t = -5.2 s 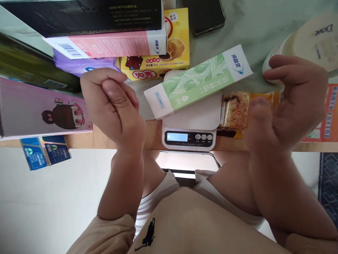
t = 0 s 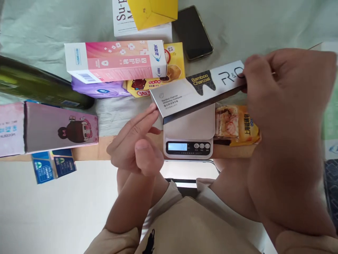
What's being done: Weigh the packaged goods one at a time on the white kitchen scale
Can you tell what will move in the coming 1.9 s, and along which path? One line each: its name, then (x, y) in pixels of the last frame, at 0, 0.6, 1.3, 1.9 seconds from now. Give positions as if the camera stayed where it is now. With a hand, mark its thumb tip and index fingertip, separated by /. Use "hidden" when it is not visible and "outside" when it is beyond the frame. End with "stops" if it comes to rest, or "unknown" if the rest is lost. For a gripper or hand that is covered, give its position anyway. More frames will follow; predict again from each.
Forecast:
silver and black R&O toothpaste box: (201, 90) (195, 106) stops
left hand: (136, 143)/(157, 112) (108, 111)/(130, 129) (134, 100)/(138, 99) (194, 140)/(184, 109)

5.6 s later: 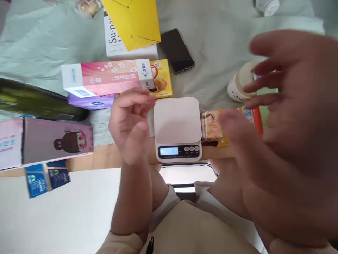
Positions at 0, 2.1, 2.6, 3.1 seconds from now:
left hand: (144, 127)/(145, 100) (63, 115)/(102, 131) (119, 123)/(107, 125) (127, 117)/(123, 113)

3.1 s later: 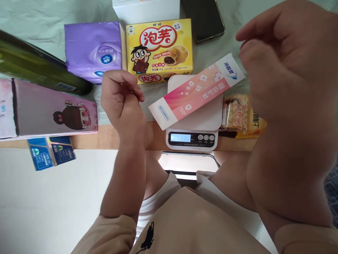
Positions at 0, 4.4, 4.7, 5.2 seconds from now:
left hand: (135, 92)/(132, 83) (123, 82)/(122, 85) (133, 86)/(132, 84) (140, 90)/(139, 87)

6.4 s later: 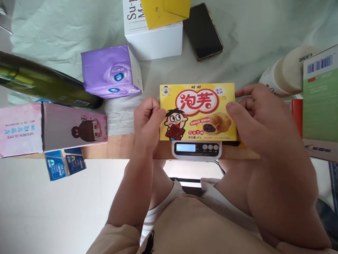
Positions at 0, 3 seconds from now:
yellow cream puff box: (198, 111) (265, 214)
right hand: (224, 105)/(229, 100) (315, 231)/(320, 216)

